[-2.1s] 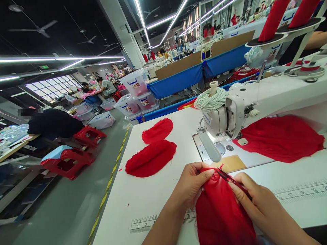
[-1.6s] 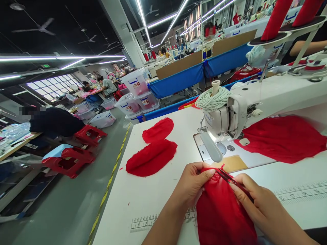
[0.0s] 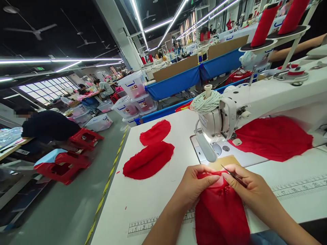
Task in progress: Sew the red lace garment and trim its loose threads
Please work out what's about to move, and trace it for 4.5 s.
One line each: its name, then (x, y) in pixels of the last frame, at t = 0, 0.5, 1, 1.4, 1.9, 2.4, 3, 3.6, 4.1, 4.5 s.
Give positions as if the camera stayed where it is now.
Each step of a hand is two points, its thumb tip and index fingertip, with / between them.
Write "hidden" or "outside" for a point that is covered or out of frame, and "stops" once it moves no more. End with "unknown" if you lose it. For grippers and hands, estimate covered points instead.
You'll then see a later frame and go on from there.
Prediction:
red lace garment piece: (221, 210) (219, 210) (217, 211) (216, 210) (217, 210) (221, 210) (222, 199) (221, 210) (221, 210) (219, 197)
black and red thread snips: (237, 179) (240, 176) (236, 184) (242, 175) (290, 197) (238, 174) (238, 175) (237, 177) (228, 177) (230, 181)
left hand: (225, 177)/(218, 177) (221, 172)/(221, 172) (220, 175)/(220, 178) (219, 174)/(222, 178) (220, 177)/(220, 175) (215, 178)/(215, 172) (220, 186)/(217, 179) (214, 168)/(211, 178) (210, 164)/(209, 174) (207, 164)/(207, 174)
right hand: (222, 172)/(220, 176) (224, 170)/(220, 168) (228, 176)/(217, 173) (223, 169)/(221, 172) (262, 182)/(264, 205) (221, 169)/(229, 181) (221, 171)/(228, 182) (223, 174)/(223, 178) (222, 180)/(231, 191) (221, 181)/(222, 186)

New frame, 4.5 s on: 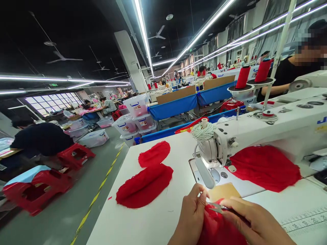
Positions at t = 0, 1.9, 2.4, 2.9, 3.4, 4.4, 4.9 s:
red lace garment piece: (221, 230) (228, 234) outside outside outside outside outside
black and red thread snips: (231, 212) (278, 198) stops
left hand: (207, 190)/(207, 203) (219, 233)/(211, 228) (230, 218)/(219, 215) (226, 205)/(214, 207) (213, 193)/(211, 203) (221, 203)/(223, 209) (215, 198)/(215, 205)
right hand: (221, 211)/(223, 219) (231, 222)/(234, 226) (228, 201)/(230, 208) (229, 206)/(224, 200) (232, 208)/(225, 200) unknown

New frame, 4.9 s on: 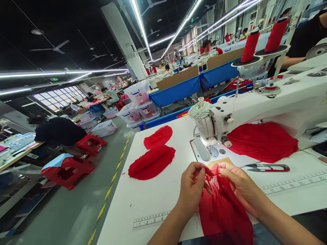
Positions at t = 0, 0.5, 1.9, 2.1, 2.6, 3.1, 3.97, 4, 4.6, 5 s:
red lace garment piece: (224, 211) (220, 213) (225, 212) (226, 210) (234, 198) (233, 184) (231, 179) stops
left hand: (208, 167)/(208, 173) (222, 186)/(214, 186) (216, 184)/(214, 179) (218, 179)/(215, 177) (213, 166)/(210, 171) (210, 156)/(209, 157) (219, 176)/(212, 157) (219, 175)/(212, 157) (223, 173)/(212, 155) (223, 173)/(212, 155)
right hand: (215, 168)/(215, 171) (215, 177)/(214, 179) (217, 178)/(221, 182) (217, 176)/(219, 181) (221, 167)/(220, 167) (219, 154)/(214, 158) (222, 152)/(221, 159) (222, 152)/(221, 159) (222, 148)/(220, 156) (222, 148)/(220, 156)

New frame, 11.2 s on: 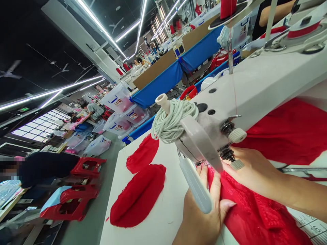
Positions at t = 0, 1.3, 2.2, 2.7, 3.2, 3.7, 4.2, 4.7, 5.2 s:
red lace garment piece: (253, 215) (247, 206) (248, 207) (255, 216) outside outside outside outside outside
left hand: (233, 205)/(216, 172) (229, 202)/(215, 170) (230, 201)/(215, 169) (230, 202)/(216, 170) outside/(228, 211) (209, 207)/(208, 208) (237, 232)/(226, 226) (229, 225)/(221, 223) (227, 219)/(222, 224)
right hand: (227, 157)/(222, 165) (226, 152)/(234, 164) (227, 151)/(233, 162) unknown

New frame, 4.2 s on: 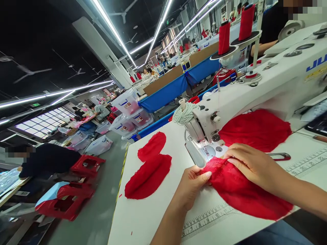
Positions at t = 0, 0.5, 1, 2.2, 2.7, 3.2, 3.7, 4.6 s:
red lace garment piece: (244, 191) (239, 189) (240, 189) (238, 188) (236, 188) (237, 185) (232, 192) (234, 190)
left hand: (217, 173)/(212, 178) (212, 170)/(209, 177) (212, 170)/(210, 178) (211, 170)/(211, 172) (209, 167)/(206, 178) (207, 167)/(207, 173) (202, 169)/(203, 173) (209, 170)/(209, 181)
right hand: (230, 157)/(225, 161) (228, 159)/(220, 157) (223, 165)/(217, 162) (224, 163)/(215, 161) (223, 164)/(215, 162) (222, 162)/(215, 161) (219, 168)/(215, 164) (224, 166)/(217, 166)

